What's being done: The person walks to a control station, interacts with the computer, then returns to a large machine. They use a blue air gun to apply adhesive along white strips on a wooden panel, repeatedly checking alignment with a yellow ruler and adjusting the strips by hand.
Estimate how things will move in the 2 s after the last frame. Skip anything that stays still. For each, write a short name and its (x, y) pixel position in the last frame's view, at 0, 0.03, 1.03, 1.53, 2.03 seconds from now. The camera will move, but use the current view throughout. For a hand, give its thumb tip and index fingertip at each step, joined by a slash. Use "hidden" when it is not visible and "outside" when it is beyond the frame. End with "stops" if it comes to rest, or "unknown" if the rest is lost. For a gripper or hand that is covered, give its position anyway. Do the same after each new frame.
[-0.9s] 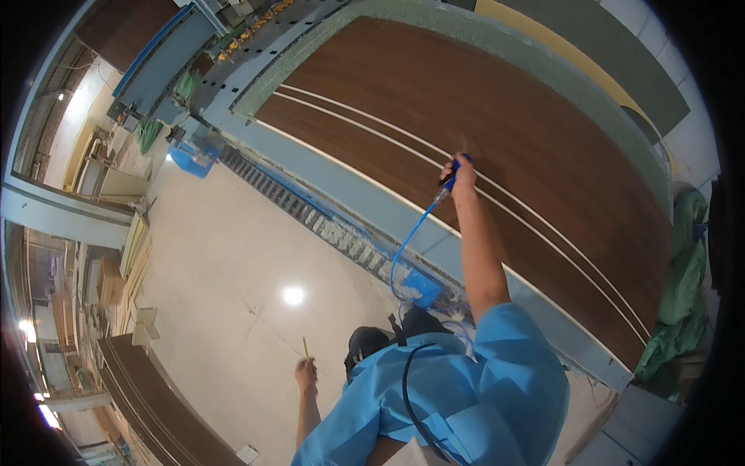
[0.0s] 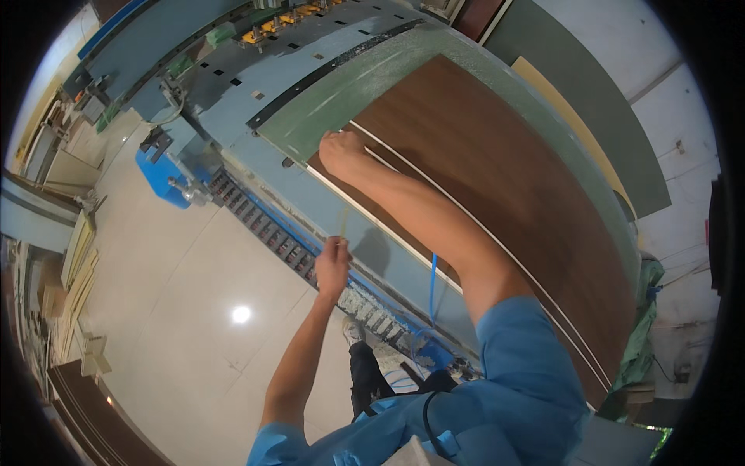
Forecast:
blue air gun with hose: hidden hidden (534, 143) (526, 122) hidden
thin yellow ruler: (342, 226) (350, 219) (385, 185) (370, 185) (347, 176)
left hand: (340, 248)/(341, 251) (349, 237)/(351, 241) (382, 195)/(377, 194) (366, 194)/(361, 193) (347, 186)/(339, 189)
right hand: (335, 154)/(338, 144) (336, 148)/(339, 137) (531, 124)/(528, 130) (518, 105)/(517, 114) (573, 175)/(574, 175)

